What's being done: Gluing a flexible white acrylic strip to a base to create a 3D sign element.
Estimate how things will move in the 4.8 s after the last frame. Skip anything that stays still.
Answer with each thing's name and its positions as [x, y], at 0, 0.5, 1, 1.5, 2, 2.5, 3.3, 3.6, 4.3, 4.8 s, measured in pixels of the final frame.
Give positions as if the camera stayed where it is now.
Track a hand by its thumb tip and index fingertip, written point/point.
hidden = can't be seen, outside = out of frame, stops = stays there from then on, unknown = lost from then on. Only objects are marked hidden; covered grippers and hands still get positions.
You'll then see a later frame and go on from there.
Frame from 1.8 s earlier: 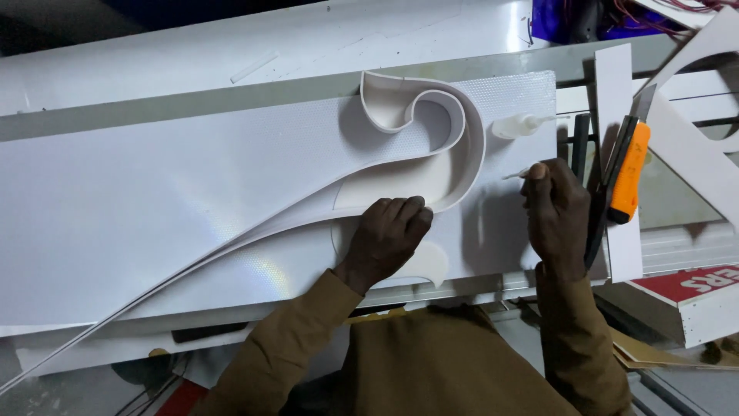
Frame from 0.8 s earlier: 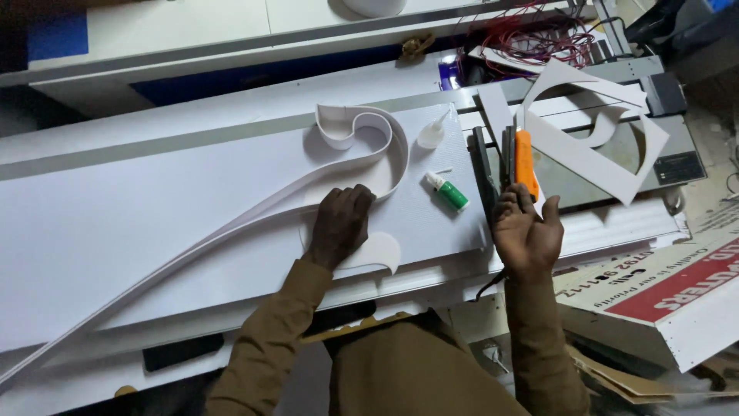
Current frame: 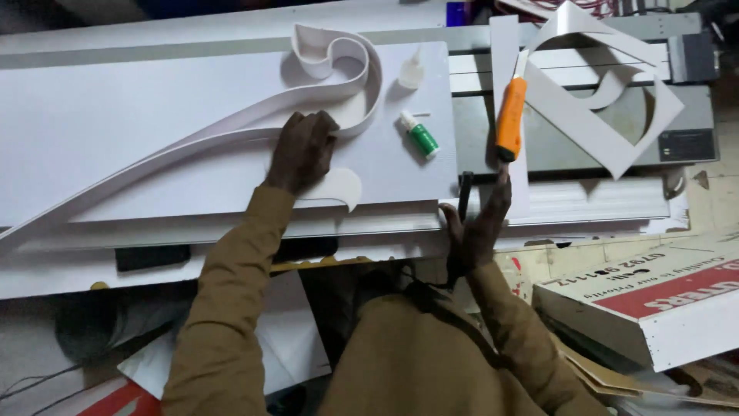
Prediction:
green spray bottle with white nozzle: [420, 136] [420, 136] [420, 136] [420, 136] [420, 136] [420, 136] [420, 136] [405, 126] [417, 114] [417, 114]
black corded flat iron: [464, 220] [469, 218] [488, 141] [463, 116] [460, 128] [471, 84] [467, 76] stops
left hand: [332, 141]/[334, 129] [331, 141]/[333, 129] [332, 142]/[334, 129] [327, 132]/[331, 128] [330, 142]/[334, 130] [330, 142]/[333, 128] [331, 139]/[330, 130] [330, 138]/[329, 131] [323, 137]/[329, 127] [312, 134]/[313, 121]
right hand: [441, 202]/[503, 177] [456, 194]/[517, 177] [485, 106]/[574, 47] [455, 59]/[514, 6] [463, 183]/[481, 145] [478, 123]/[486, 102] [441, 164]/[440, 153] [407, 155]/[409, 137] [374, 121]/[369, 115] [344, 121]/[338, 125]

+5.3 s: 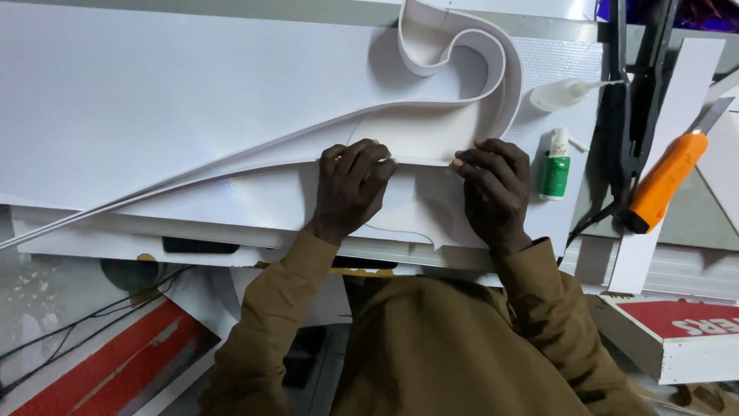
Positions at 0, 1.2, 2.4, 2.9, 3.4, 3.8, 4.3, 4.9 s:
translucent glue bottle: [560, 94] [560, 94] [560, 94] [572, 129] [488, 145] [462, 135] [454, 131] [474, 128]
left hand: [387, 162]/[394, 165] [392, 157]/[387, 171] [380, 154]/[387, 168] [374, 168]/[392, 163] [393, 172]/[393, 169] stops
right hand: [460, 163]/[452, 165] [420, 155]/[414, 148] [570, 122]/[620, 104] [560, 128]/[578, 92] [463, 140]/[478, 119] [435, 133]/[446, 110] [424, 129]/[438, 104] [443, 127]/[460, 103]

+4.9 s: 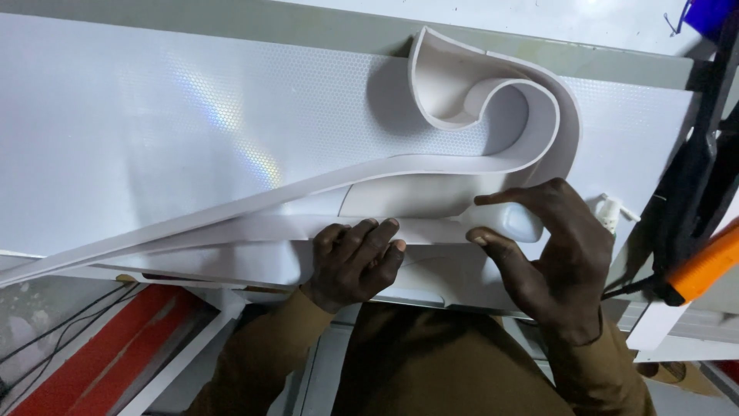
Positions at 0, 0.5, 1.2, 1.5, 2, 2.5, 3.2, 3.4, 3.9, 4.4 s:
white acrylic letter with flexible side strips: [421, 194] [421, 194] [422, 192] [422, 190] [423, 191] [416, 201] [432, 198] [431, 199] [441, 190] [442, 196]
green spray bottle with white nozzle: [606, 216] [606, 216] [606, 216] [606, 216] [569, 276] [453, 245] [606, 273] [663, 251] [661, 265] [660, 283]
translucent glue bottle: [505, 221] [617, 228] [610, 158] stops
left hand: [397, 240]/[401, 245] [386, 233]/[397, 242] [376, 226]/[394, 240] [387, 224]/[391, 241] [393, 223]/[388, 242] [401, 232]/[386, 244] [395, 225]/[386, 243] [389, 222]/[386, 246] [394, 216]/[389, 236] [398, 219]/[395, 236]
right hand: [467, 233]/[491, 197] [612, 221]/[625, 207] [581, 170]/[632, 131] [605, 229]/[646, 233] [570, 300]/[574, 256] [451, 220]/[451, 249] [602, 285]/[626, 255] [666, 264]/[689, 245] [661, 279]/[686, 272] [632, 297]/[713, 292]

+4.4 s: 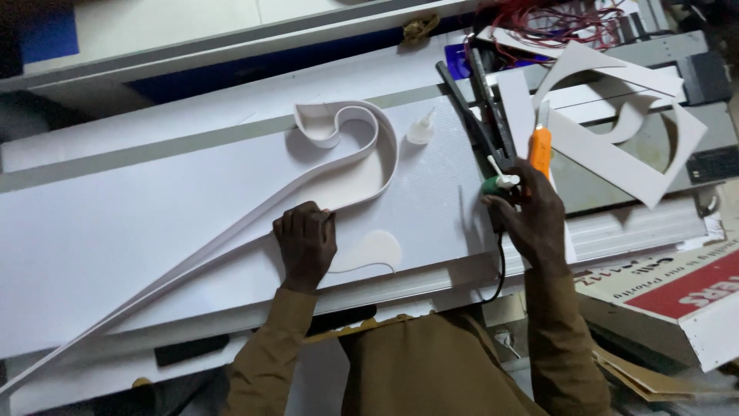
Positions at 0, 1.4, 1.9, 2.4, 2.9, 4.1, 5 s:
white acrylic letter with flexible side strips: [345, 184] [348, 186] [347, 183] [347, 186] [347, 187] [357, 204] [345, 198]
translucent glue bottle: [421, 131] [421, 131] [421, 131] [412, 135] [385, 156] [383, 217] [383, 217]
left hand: [328, 211]/[325, 216] [330, 215]/[330, 211] [329, 213]/[328, 210] [325, 216]/[328, 217] [328, 216]/[329, 218] [341, 227]/[340, 228] [339, 227]/[337, 228]
right hand: [481, 196]/[506, 165] [385, 249]/[383, 243] [418, 153]/[448, 111] [418, 136]/[415, 121] [381, 164]/[383, 141] [399, 229]/[400, 231] [359, 224]/[343, 206]

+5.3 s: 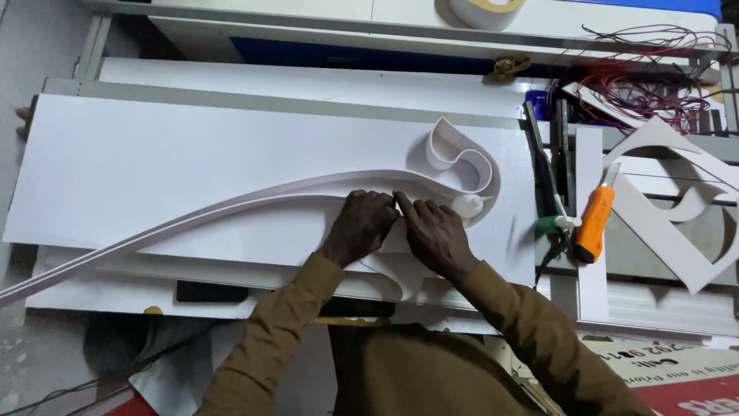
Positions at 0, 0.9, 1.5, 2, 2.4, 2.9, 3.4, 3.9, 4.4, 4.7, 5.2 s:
translucent glue bottle: [468, 205] [468, 205] [468, 205] [468, 205] [468, 205] [468, 205] [468, 205] [468, 205] [468, 205] [474, 216] [452, 188]
left hand: [391, 218]/[390, 218] [401, 222]/[401, 222] [377, 218]/[378, 215] [380, 207]/[376, 216] [382, 206]/[376, 217] [382, 205]/[375, 216] [383, 206]/[376, 217] [381, 205]/[378, 215] stops
right hand: [415, 226]/[399, 194] [419, 233]/[419, 224] [413, 215]/[415, 222] [410, 216]/[415, 224] [410, 215]/[414, 221] [411, 220]/[410, 218] [415, 221]/[413, 222] [433, 229]/[435, 220] [491, 242]/[514, 248] [476, 233]/[492, 220] [466, 226]/[471, 213]

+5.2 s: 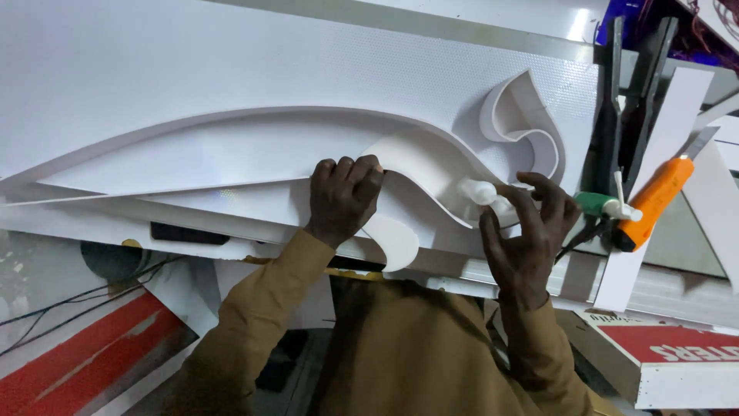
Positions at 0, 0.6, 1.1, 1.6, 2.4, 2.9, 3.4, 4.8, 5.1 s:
translucent glue bottle: [480, 193] [462, 171] [499, 190] [481, 166] [457, 142] [450, 144] [464, 155] [490, 135] [502, 182]
left hand: [379, 166]/[379, 173] [377, 174]/[380, 175] [361, 174]/[381, 171] [365, 173]/[377, 177] [366, 172]/[376, 178] [369, 172]/[378, 178] [367, 170]/[376, 177] [380, 167]/[380, 175] [381, 168]/[378, 178]
right hand: [488, 203]/[497, 190] [459, 194]/[465, 178] [483, 222]/[487, 202] [464, 205]/[490, 185] [441, 179]/[457, 166] [434, 183]/[452, 166] [446, 186]/[463, 176] [481, 159]/[530, 156] [490, 188]/[514, 160]

